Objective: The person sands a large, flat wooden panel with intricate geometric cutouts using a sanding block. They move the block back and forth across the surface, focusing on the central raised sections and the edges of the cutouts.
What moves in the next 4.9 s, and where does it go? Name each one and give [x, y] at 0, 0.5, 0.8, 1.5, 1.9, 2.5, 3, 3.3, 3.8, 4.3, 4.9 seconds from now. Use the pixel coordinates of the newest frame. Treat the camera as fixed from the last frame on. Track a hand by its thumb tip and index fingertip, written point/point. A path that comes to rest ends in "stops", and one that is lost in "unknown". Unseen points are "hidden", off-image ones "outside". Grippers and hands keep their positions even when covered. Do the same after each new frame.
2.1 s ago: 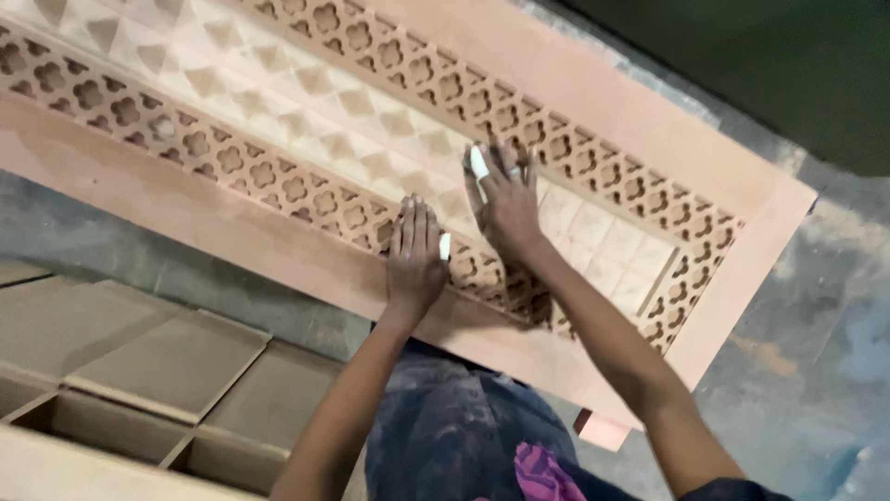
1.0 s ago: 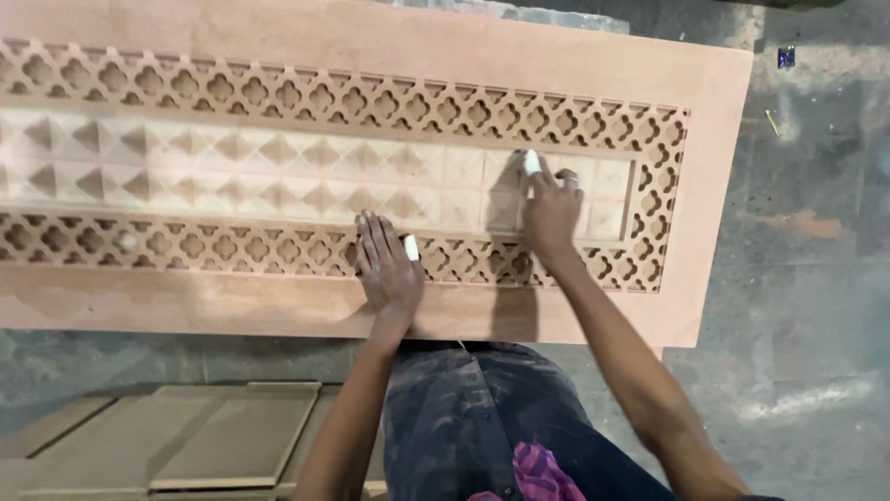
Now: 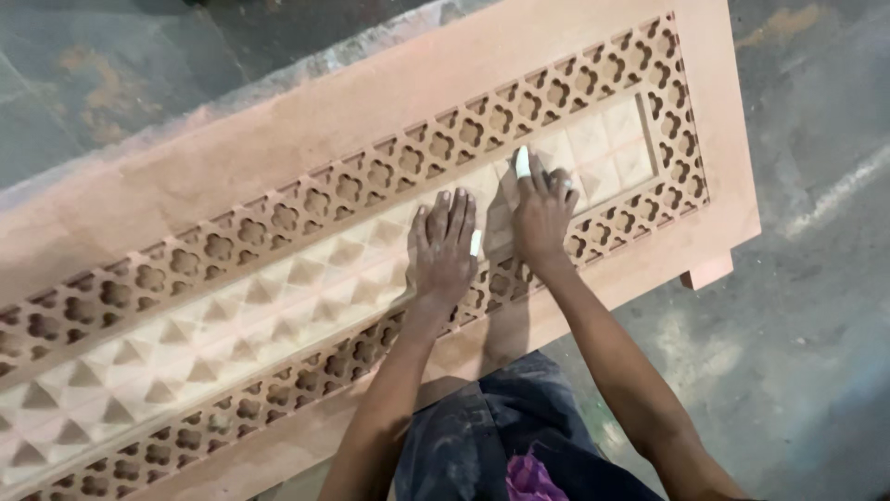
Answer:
small gray piece of sandpaper: [535, 167] [524, 167] [507, 168] [488, 175] [479, 181] [479, 208] [459, 197] [468, 209] [464, 207] [453, 195] [464, 203]
left hand: [467, 249]/[470, 199] [470, 241]/[466, 198] [459, 238]/[459, 197] [449, 239]/[443, 199] [449, 242]/[439, 199] [442, 228]/[424, 198] [448, 220]/[434, 185] [448, 215]/[436, 180] [446, 214]/[431, 180] [439, 218]/[424, 182] [440, 218]/[418, 185]
right hand: [523, 205]/[521, 182] [521, 207]/[518, 186] [500, 208]/[499, 187] [462, 203]/[474, 189] [464, 219]/[459, 183] [459, 217]/[459, 184] [457, 221]/[457, 188] [463, 217]/[454, 186] [459, 216]/[461, 180] [465, 230]/[465, 201] [478, 249]/[476, 220]

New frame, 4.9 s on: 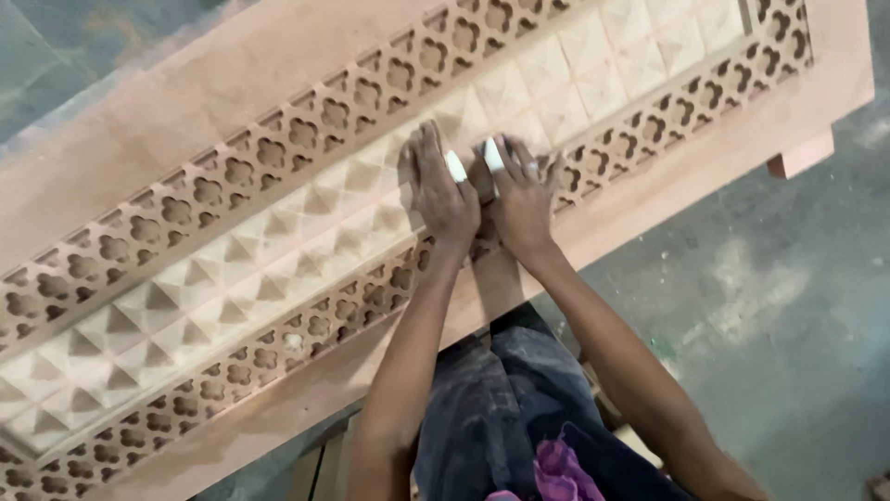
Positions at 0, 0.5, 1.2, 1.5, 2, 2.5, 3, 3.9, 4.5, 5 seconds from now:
small gray piece of sandpaper: [484, 153] [473, 119] [478, 119] [486, 119] [532, 134] [517, 114] [519, 107] [498, 12] [512, 51] [484, 98]
left hand: [459, 170]/[431, 137] [460, 172]/[431, 137] [457, 177]/[428, 133] [454, 164]/[426, 129] [473, 173]/[440, 136] [486, 168]/[448, 140] [506, 160]/[462, 129] [495, 155]/[465, 124] [491, 158]/[454, 129] [484, 152]/[444, 138]
right hand: [504, 202]/[498, 170] [496, 179]/[488, 163] [479, 170]/[474, 139] [485, 166]/[481, 138] [560, 161]/[519, 129] [543, 116]/[499, 112] [540, 104]/[496, 108] [553, 67]/[533, 53] [559, 64]/[506, 71] [513, 118]/[468, 105]

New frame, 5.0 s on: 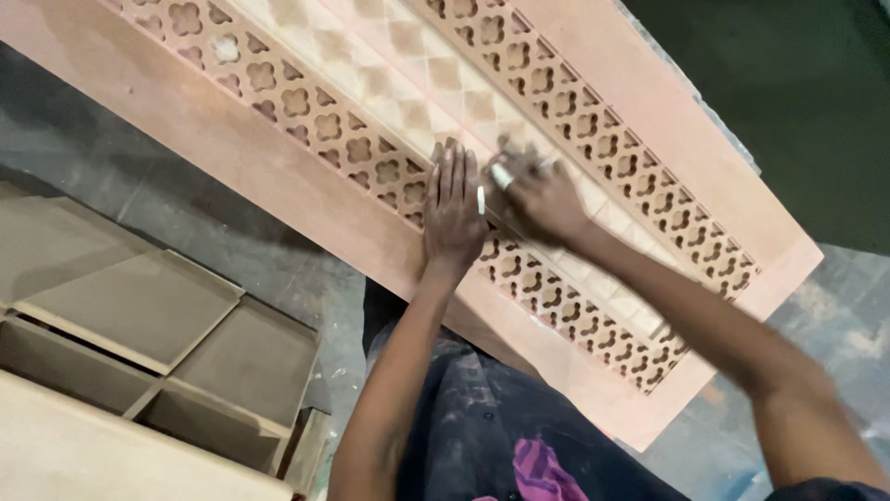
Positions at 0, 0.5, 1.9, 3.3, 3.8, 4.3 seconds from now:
small gray piece of sandpaper: [506, 164] [500, 170] [509, 140] [501, 143] [500, 138] [565, 212]
left hand: [475, 188]/[469, 150] [477, 184]/[462, 150] [466, 169]/[454, 134] [472, 161]/[453, 123] [476, 177]/[460, 131] [482, 205]/[476, 154]
right hand: [504, 196]/[495, 155] [493, 223]/[485, 177] [521, 167]/[520, 148] [511, 191]/[496, 150] [496, 190]/[497, 148] [578, 256]/[572, 210]

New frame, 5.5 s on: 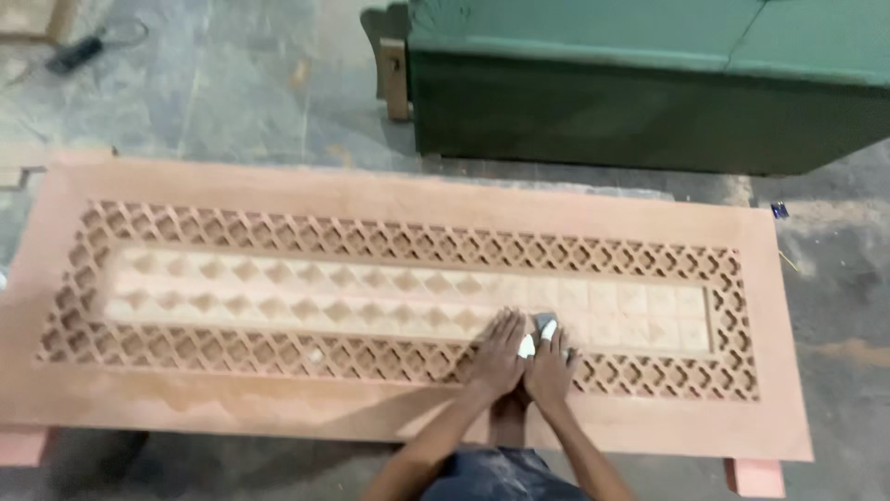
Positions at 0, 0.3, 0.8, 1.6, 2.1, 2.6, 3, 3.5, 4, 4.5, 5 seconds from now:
small gray piece of sandpaper: [542, 324] [579, 321] [519, 303] [527, 312] [531, 315] [513, 317] [504, 317] [515, 296] [513, 316] [511, 306] [509, 308]
left hand: [517, 343]/[514, 308] [511, 339]/[510, 312] [497, 342]/[500, 311] [499, 346]/[496, 310] [498, 347]/[497, 315] [507, 353]/[498, 322] [530, 342]/[513, 311] [539, 329]/[517, 299] [517, 332]/[520, 302] [517, 339]/[518, 303] [518, 332]/[516, 298]
right hand: [526, 348]/[548, 321] [541, 333]/[570, 318] [517, 333]/[534, 305] [519, 343]/[530, 323] [521, 350]/[531, 325] [547, 338]/[550, 330] [556, 336]/[571, 323] [550, 336]/[567, 323] [552, 329]/[576, 316] stops

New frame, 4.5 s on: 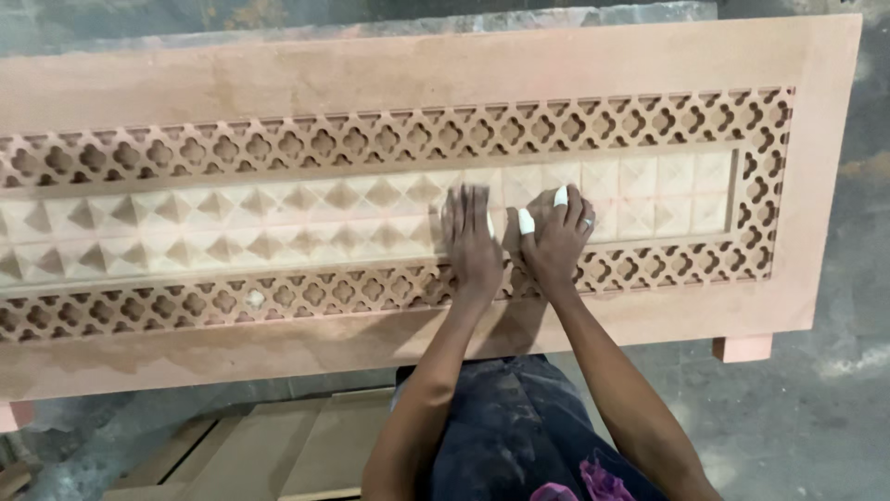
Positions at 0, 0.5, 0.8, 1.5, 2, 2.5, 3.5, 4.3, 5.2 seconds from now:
small gray piece of sandpaper: [473, 198] [470, 201] [469, 226] [469, 229] [449, 228] [447, 217] [460, 222] [426, 236] [421, 207]
left hand: [482, 239]/[481, 195] [483, 231]/[478, 187] [478, 244]/[472, 201] [476, 251]/[470, 211] [454, 260]/[448, 230] [453, 216]/[448, 198] [455, 206]/[450, 194] [425, 222]/[427, 213] [413, 220]/[426, 214]
right hand: [525, 219]/[561, 201] [524, 222]/[558, 198] [522, 218]/[555, 198] [520, 222]/[555, 200] [515, 221]/[552, 197] [519, 228]/[555, 198] [517, 205]/[538, 178] [456, 255]/[467, 226] [412, 254]/[415, 219]

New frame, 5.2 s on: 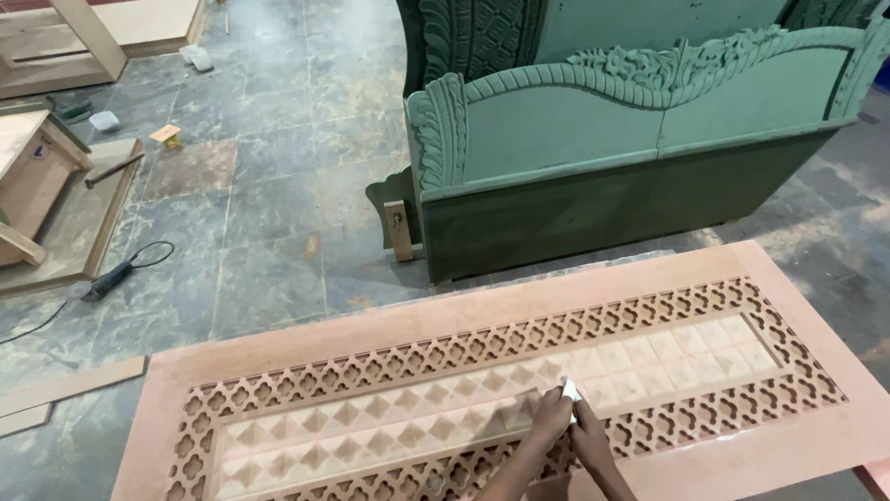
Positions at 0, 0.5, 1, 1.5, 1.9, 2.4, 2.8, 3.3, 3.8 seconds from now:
small gray piece of sandpaper: [567, 388] [591, 396] [580, 385] [568, 366] [574, 384] [572, 368] [571, 364] [581, 389] [574, 365]
left hand: [566, 397]/[571, 398] [567, 387]/[557, 374] [549, 405]/[541, 374] [551, 400]/[546, 366] stops
right hand: [573, 424]/[565, 400] [584, 404]/[593, 403] [580, 399]/[585, 384] [566, 391]/[574, 374] [567, 395]/[567, 378] [570, 386]/[571, 374] [566, 391]/[574, 371] [566, 390]/[579, 371] [574, 398]/[579, 387]

